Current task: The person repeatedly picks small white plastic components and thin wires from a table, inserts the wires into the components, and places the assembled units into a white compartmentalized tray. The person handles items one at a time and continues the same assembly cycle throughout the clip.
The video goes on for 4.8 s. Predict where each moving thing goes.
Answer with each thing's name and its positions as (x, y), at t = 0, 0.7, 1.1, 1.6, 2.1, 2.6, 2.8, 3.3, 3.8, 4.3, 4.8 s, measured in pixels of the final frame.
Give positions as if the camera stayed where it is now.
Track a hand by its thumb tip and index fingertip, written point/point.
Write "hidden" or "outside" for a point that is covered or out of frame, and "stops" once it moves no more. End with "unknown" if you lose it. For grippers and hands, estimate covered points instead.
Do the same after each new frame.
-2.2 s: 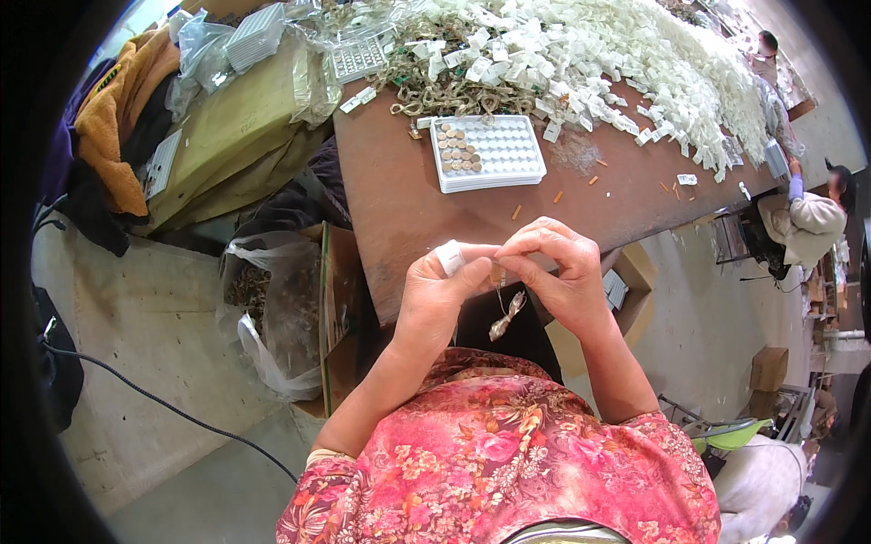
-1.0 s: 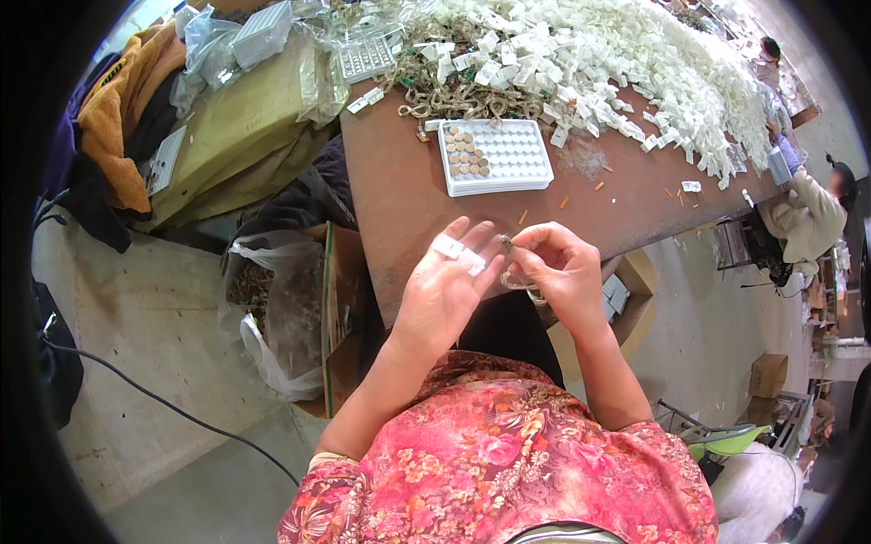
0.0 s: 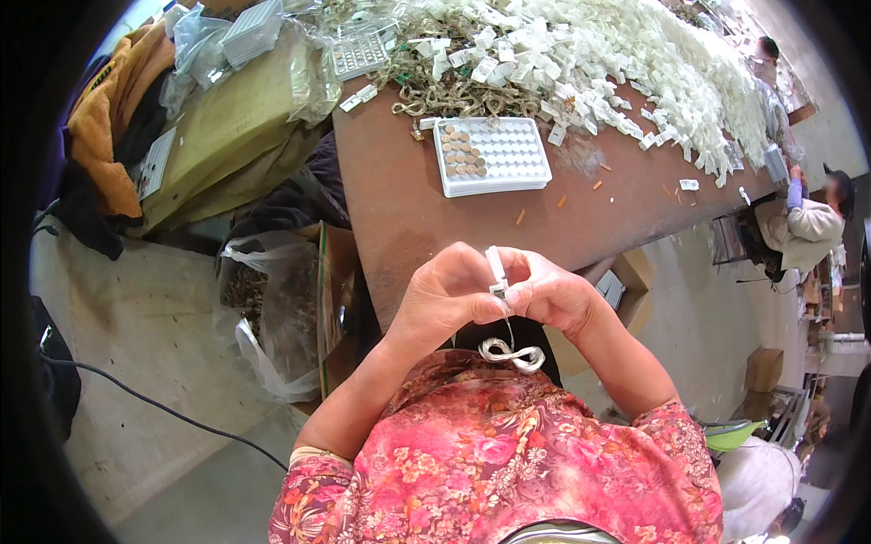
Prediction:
white plastic battery case: (497, 271) (461, 240) (462, 239) (447, 216) (430, 183) (432, 181) (432, 180) (434, 178) (439, 177) stops
coiled wire with circuit board: (512, 354) (492, 307) (502, 293) (473, 265) (455, 244) (463, 240) stops
left hand: (499, 300)/(482, 276) (475, 261)/(458, 256) (471, 262)/(455, 255) (429, 218)/(439, 217) (416, 191)/(424, 187) (418, 190)/(427, 186) (419, 191)/(425, 186) (421, 192)/(427, 184) (430, 195)/(433, 188) (437, 195)/(441, 188) (425, 190)/(434, 183)
right hand: (502, 290)/(502, 280) (489, 285)/(487, 287) (491, 269)/(492, 267) (478, 239)/(477, 229) (469, 137)/(471, 132) (471, 127)/(474, 120) (452, 116)/(450, 113) (457, 130)/(455, 125) (459, 193)/(460, 189) (460, 191)/(448, 180) (467, 131)/(457, 120)

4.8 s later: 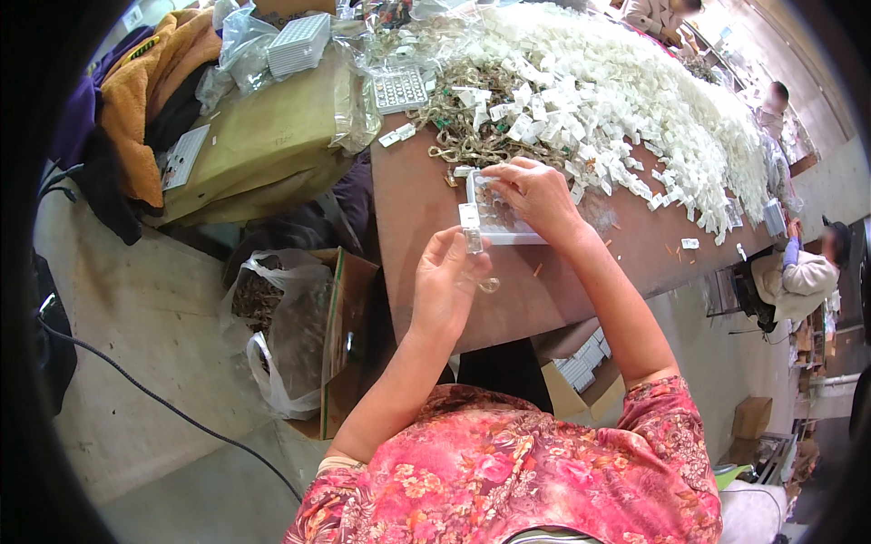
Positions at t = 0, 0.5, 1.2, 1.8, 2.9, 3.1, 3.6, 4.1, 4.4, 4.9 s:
white plastic battery case: (471, 227) (474, 224) (469, 226) (505, 259) (519, 277) (512, 271) (492, 264) (496, 267) stops
coiled wire with circuit board: (486, 284) (481, 282) (482, 287) (498, 307) (507, 302) (506, 296) (490, 289) stops
small clear plastic tab: hidden hidden hidden hidden hidden hidden hidden hidden (577, 212) (567, 245)
left hand: (456, 235)/(463, 229) (460, 236)/(465, 230) (459, 241)/(465, 234) (484, 248)/(502, 240) (502, 272)/(521, 268) (494, 267)/(509, 257) (475, 265)/(484, 250) (479, 265)/(488, 250) (487, 269)/(494, 255) (486, 262)/(495, 252)
right hand: (497, 182)/(489, 171) (494, 223)/(494, 215) (490, 250)/(483, 225) (517, 264)/(515, 241) (522, 287)/(531, 275) (537, 288)/(546, 264) (586, 223)/(581, 219) (586, 217)/(577, 212) (584, 216)/(583, 210) (581, 233)/(574, 238)

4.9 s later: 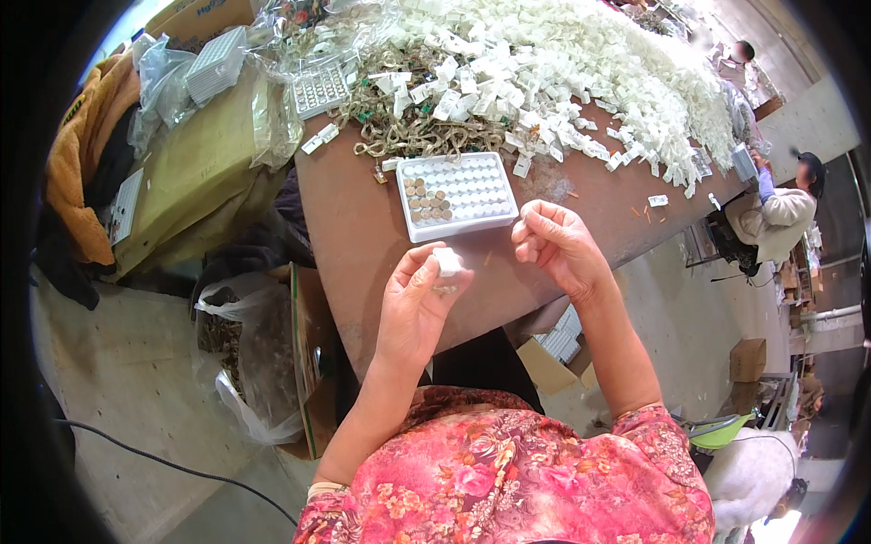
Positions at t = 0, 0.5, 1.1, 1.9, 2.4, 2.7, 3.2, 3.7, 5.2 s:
white plastic battery case: (446, 261) (476, 279) (472, 288) (470, 286) (473, 280) stops
coiled wire with circuit board: (445, 288) (467, 300) (462, 309) (460, 306) (463, 305) (459, 300) (466, 303) (480, 302) (465, 305)
small clear plastic tab: (517, 226) (485, 254) (471, 269) (468, 268) (476, 265) (490, 255) hidden hidden hidden
left hand: (428, 261)/(438, 247) (466, 267)/(473, 256) (455, 264)/(466, 266) (454, 261)/(465, 264) (462, 262)/(467, 265) (456, 258)/(461, 260) (470, 266)/(472, 267) (463, 275)/(473, 252) (455, 272)/(471, 259)
right hand: (531, 211)/(524, 217) (493, 240)/(493, 244) (478, 256)/(468, 261) (478, 255)/(467, 260) (485, 256)/(480, 262) (497, 246)/(497, 249) (506, 248)/(503, 244) (490, 262)/(490, 256) (487, 269)/(492, 267)

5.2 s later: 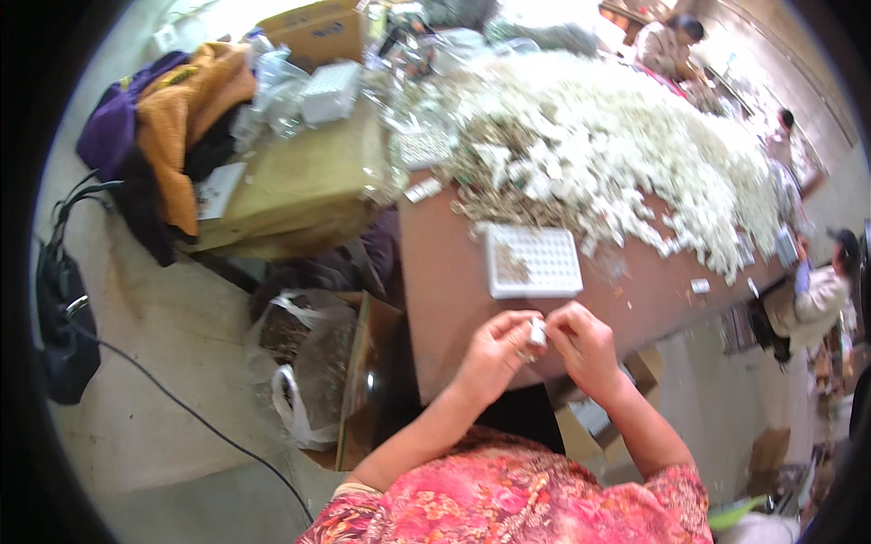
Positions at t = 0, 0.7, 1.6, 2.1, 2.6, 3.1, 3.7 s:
white plastic battery case: (423, 190) hidden (442, 300) (481, 313) (500, 339) (469, 340) (495, 349)
coiled wire with circuit board: hidden hidden (537, 218) (623, 225) (565, 321) (534, 360) (516, 400)
left hand: (522, 326)/(537, 318) (474, 151)/(462, 114) (447, 298)/(440, 299) (483, 310)/(484, 288) (535, 342)/(526, 307) (500, 335)/(510, 320) (522, 348)/(522, 347)
right hand: (550, 327)/(555, 325) (570, 353)/(573, 338) (549, 221)/(540, 220) (612, 222)/(614, 217) (572, 318)/(570, 317) (540, 359)/(539, 350) (541, 357)/(539, 344)

